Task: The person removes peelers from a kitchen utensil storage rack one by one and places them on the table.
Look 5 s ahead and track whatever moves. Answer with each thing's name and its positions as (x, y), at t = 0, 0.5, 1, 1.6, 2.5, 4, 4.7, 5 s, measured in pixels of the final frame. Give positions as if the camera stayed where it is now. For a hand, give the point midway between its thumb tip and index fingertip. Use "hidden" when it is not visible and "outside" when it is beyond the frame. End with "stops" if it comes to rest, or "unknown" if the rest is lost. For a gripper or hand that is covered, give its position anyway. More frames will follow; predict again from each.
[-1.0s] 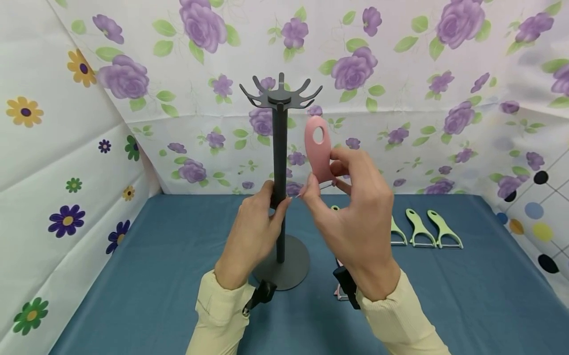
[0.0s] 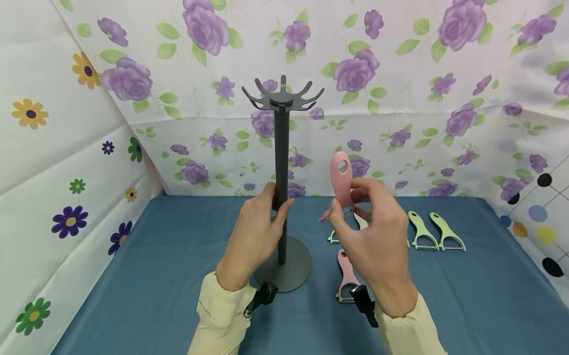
pink peeler: (343, 189) (352, 195) (358, 200) (365, 203) (372, 209) (376, 222) stops
right hand: (335, 194) (344, 200) (350, 206) (357, 208) (364, 213) (370, 225) stops

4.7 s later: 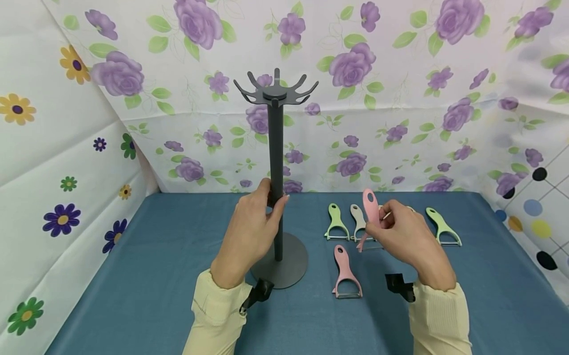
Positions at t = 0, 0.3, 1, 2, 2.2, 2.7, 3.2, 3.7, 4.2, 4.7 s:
pink peeler: (373, 220) (374, 220) (374, 223) (373, 225) (371, 226) (372, 230) (370, 231) (369, 237) (371, 245) (373, 253)
right hand: (366, 221) (367, 222) (367, 224) (366, 227) (365, 227) (364, 231) (362, 234) (362, 239) (363, 245) (364, 251)

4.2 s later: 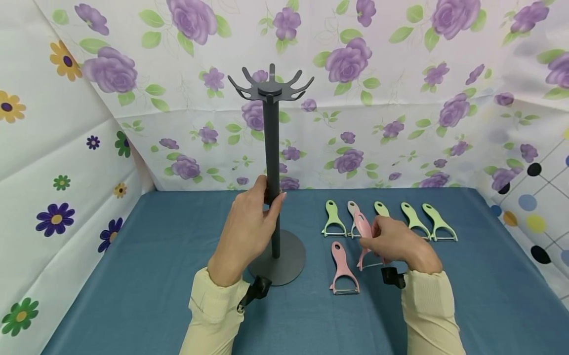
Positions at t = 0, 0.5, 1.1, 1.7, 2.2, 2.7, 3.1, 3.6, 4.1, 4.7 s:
pink peeler: (368, 242) (370, 249) (373, 256) (374, 262) stops
right hand: (360, 241) (361, 248) (362, 256) (366, 259) (367, 262) (369, 263) (369, 262) (368, 261) (365, 259) unknown

